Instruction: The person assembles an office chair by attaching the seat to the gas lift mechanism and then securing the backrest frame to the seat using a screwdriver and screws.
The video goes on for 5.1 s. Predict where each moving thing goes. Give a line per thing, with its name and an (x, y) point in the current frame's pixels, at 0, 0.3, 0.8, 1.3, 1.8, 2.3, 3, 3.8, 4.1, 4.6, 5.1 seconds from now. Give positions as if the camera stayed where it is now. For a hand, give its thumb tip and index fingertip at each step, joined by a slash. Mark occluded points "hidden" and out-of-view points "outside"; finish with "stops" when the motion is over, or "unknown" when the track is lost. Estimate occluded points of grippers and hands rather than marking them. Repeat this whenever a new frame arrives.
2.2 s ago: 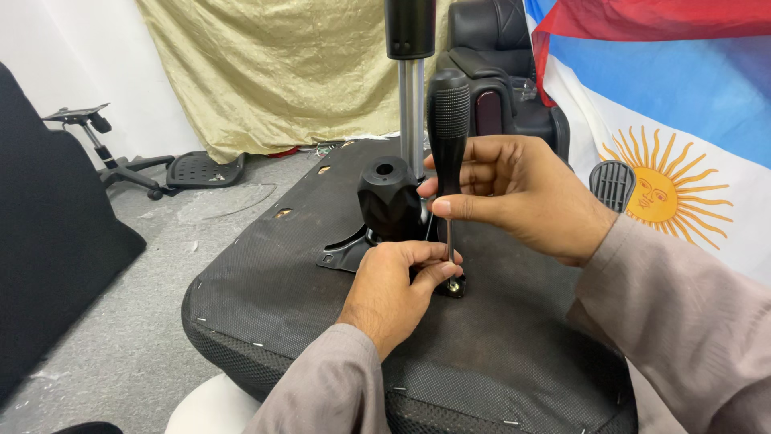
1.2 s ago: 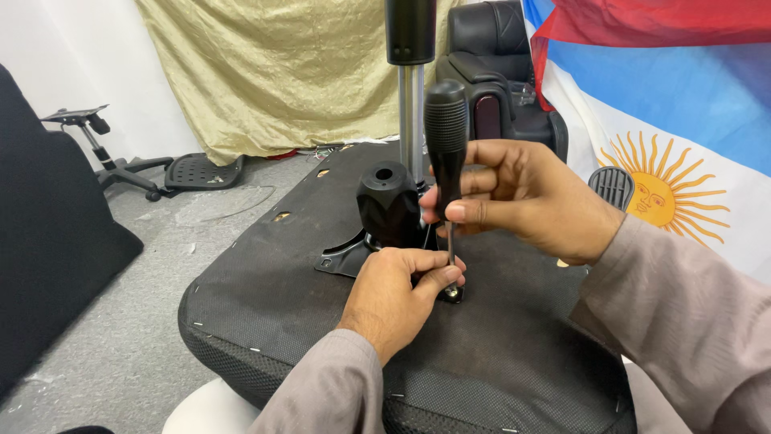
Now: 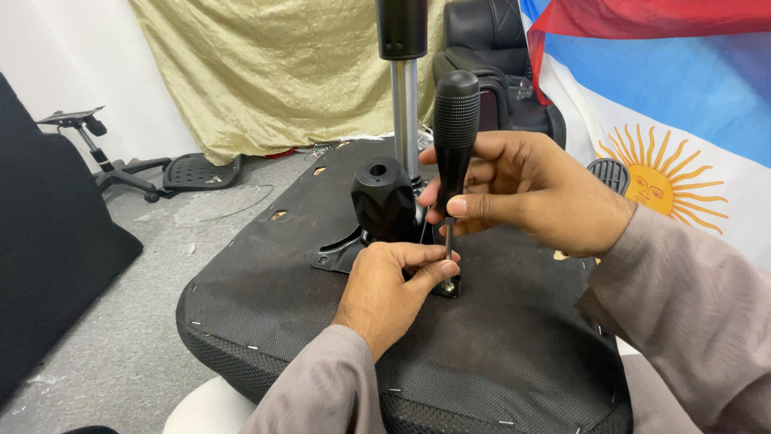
right hand: (454, 206)/(422, 163) (457, 206)/(428, 168) (450, 215)/(431, 180) (443, 220)/(424, 185) (442, 208)/(432, 172) (451, 196)/(432, 168) (444, 207)/(422, 183) (442, 205)/(419, 178) (448, 205)/(429, 177) stops

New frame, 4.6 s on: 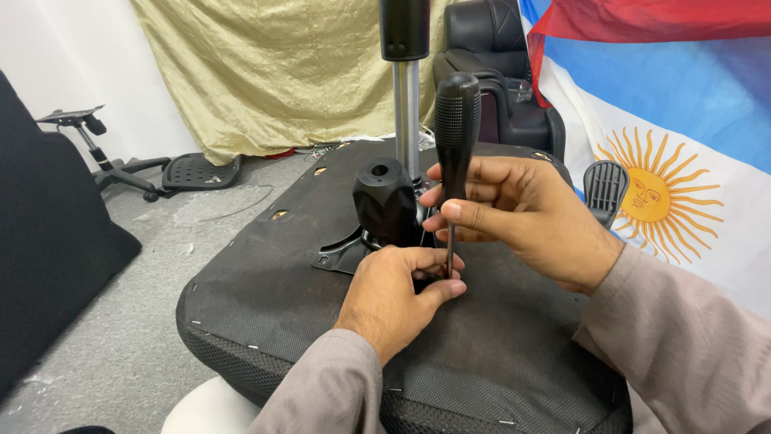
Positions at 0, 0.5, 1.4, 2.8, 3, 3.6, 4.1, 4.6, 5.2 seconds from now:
black-handled screwdriver: (454, 172) (455, 174) (463, 217) (491, 341) (492, 337) (491, 326) (490, 301) (508, 278) (549, 300)
black chair seat with gas lift mechanism: (400, 259) (400, 259) (400, 259) (399, 255) (399, 254) (398, 251) (398, 244) (405, 235) (406, 235)
left hand: (458, 281)/(456, 272) (459, 282)/(457, 272) (451, 279)/(446, 263) (440, 325)/(429, 289) (446, 327)/(432, 294) (449, 428)/(441, 295) outside/(448, 280) (453, 419)/(451, 266) (456, 409)/(452, 262)
right hand: (451, 207)/(429, 179) (452, 210)/(433, 177) (454, 243)/(451, 233) (458, 324)/(465, 275) (458, 322)/(465, 274) (459, 315)/(456, 269) (453, 303)/(451, 257) (472, 274)/(465, 253) (501, 274)/(507, 251)

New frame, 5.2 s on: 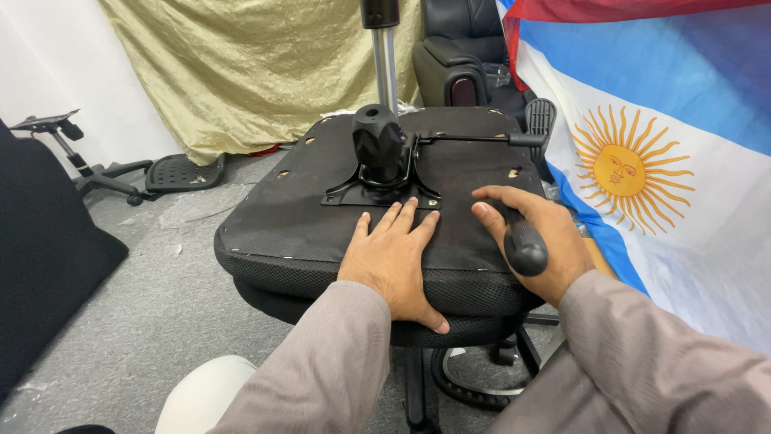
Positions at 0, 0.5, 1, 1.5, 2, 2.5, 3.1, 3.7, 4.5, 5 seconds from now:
black-handled screwdriver: (516, 229) (509, 210) (489, 212) (491, 208) (607, 294) (514, 372) (511, 383) (510, 396) (558, 383) (548, 365)
black loop armrest with silver trim: hidden hidden (522, 355) (522, 355) (522, 355) (552, 340) (559, 344) (562, 349) (575, 337) (615, 313)
left hand: (442, 337)/(431, 211) (436, 316)/(425, 200) (439, 311)/(419, 205) (525, 262)/(486, 208) (619, 339)/(593, 314) (535, 388)/(524, 392) (519, 402)/(516, 390) (507, 412)/(503, 390) (557, 414)/(533, 394) (561, 406)/(551, 384)
right hand: (473, 209)/(478, 192) (469, 197)/(471, 184) (462, 213)/(468, 186) (487, 221)/(473, 191) (606, 293)/(610, 269) (540, 370)/(538, 380) (540, 392)/(536, 406) (544, 401)/(540, 413) (571, 368)/(559, 381) (574, 341)/(584, 342)

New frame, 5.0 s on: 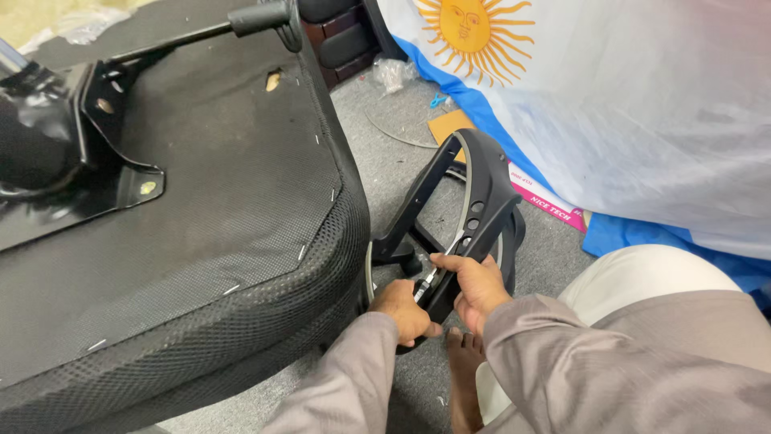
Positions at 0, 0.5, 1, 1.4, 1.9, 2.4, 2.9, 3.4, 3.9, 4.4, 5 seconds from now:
black-handled screwdriver: (419, 293) (416, 293) (400, 278) (361, 290) (364, 295) (413, 333) (416, 343) (396, 225) (254, 221) (382, 240) (418, 306)
black loop armrest with silver trim: (446, 229) (451, 229) (446, 241) (462, 261) (440, 278) (435, 351) (465, 400) hidden hidden hidden (442, 374)
left hand: (440, 332)/(429, 310) (437, 308)/(429, 285) (410, 300)/(392, 261) (378, 296)/(341, 269) (377, 292)/(380, 314) (424, 363)/(392, 336) (452, 344)/(425, 321) (443, 233)/(370, 214) (313, 226)/(317, 256) (423, 260)/(354, 232) (452, 339)/(423, 329)
right hand: (435, 256)/(447, 250) (445, 248)/(461, 231) (478, 262)/(480, 252) (483, 270)/(482, 260) (482, 279)/(479, 271) (452, 217)/(419, 255) (453, 244)/(440, 231) (476, 193)/(434, 168) (357, 216)/(334, 202) (416, 207)/(390, 192) (409, 263)/(412, 256)

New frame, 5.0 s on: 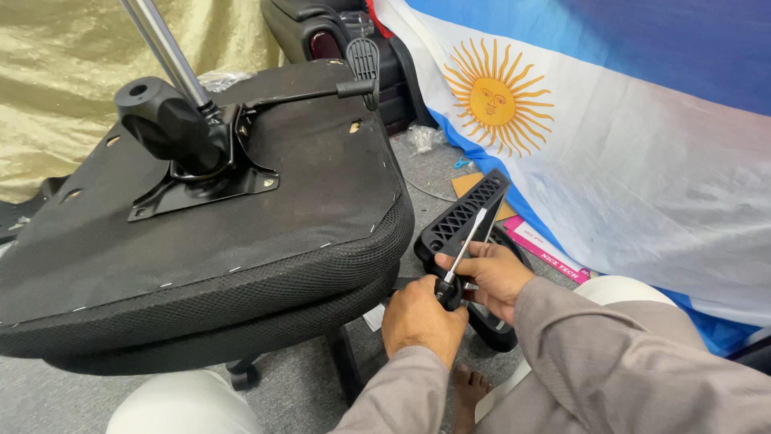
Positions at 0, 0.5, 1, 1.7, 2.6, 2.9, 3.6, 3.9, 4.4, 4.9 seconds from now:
black-handled screwdriver: (446, 285) (425, 318) (420, 300) (414, 278) (387, 142) (398, 150) (404, 157) (402, 171) (410, 175) (398, 148)
black loop armrest with silver trim: (467, 253) (459, 306) (460, 310) (452, 280) (466, 242) (456, 242) (470, 226) (470, 214) (472, 186) (475, 216)
left hand: (469, 311)/(448, 304) (440, 332)/(429, 335) (435, 322)/(392, 306) (432, 279)/(424, 291) (381, 173)/(375, 164) (394, 176)/(387, 168) (447, 156)/(438, 153) (445, 172)/(421, 157) (452, 197)/(431, 175) (440, 156)/(407, 160)
right hand: (442, 258)/(444, 257) (470, 251)/(458, 260) (473, 280)/(461, 287) (446, 237)/(439, 234) (474, 173)/(459, 159) (466, 169)/(450, 153) (491, 132)/(472, 134) (499, 127)/(483, 126) (496, 122)/(472, 108) (490, 149)/(480, 143)

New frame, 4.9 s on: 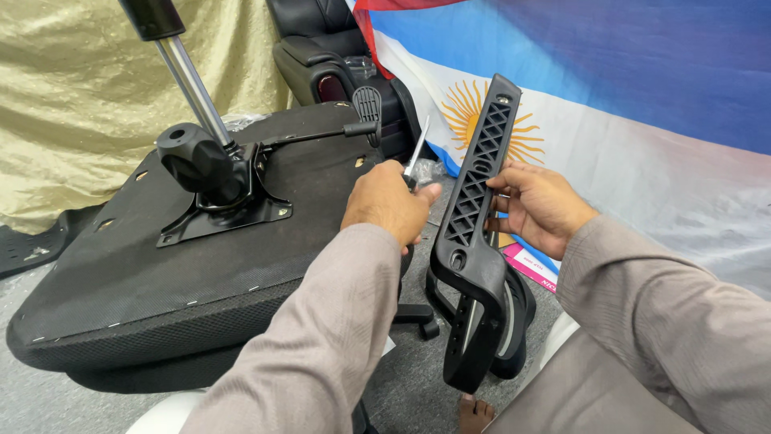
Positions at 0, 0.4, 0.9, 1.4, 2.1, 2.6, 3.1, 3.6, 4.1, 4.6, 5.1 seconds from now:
black-handled screwdriver: (407, 180) (385, 174) (356, 200) (286, 227) (202, 259) (246, 278) (338, 324) (318, 338) (311, 333) (313, 335) (313, 306)
black chair seat with gas lift mechanism: (233, 216) (233, 216) (224, 221) (214, 211) (219, 203) (207, 205) (207, 205) (207, 205) (223, 203) (230, 203) (228, 208)
black loop armrest with silver trim: (479, 241) (474, 257) (440, 263) (412, 268) (319, 315) (332, 309) (372, 289) (351, 332) (338, 337) (298, 370) (281, 364)
left hand: (446, 187)/(415, 191) (419, 209)/(375, 193) (395, 241)/(348, 220) (318, 273)/(299, 253) (215, 291)/(212, 282) (290, 290)/(264, 317) (339, 269)/(359, 285) (297, 288)/(333, 290) (294, 290)/(324, 297) (295, 291)/(330, 308) (308, 270)/(327, 282)
right hand: (491, 179)/(482, 174) (480, 187)/(475, 182) (441, 194)/(434, 192) (415, 199)/(405, 196) (323, 235)/(311, 239) (345, 242)/(333, 248) (361, 226)/(353, 238) (363, 252)/(355, 278) (376, 141)/(386, 177) (315, 195)/(334, 224) (316, 206)/(321, 220)

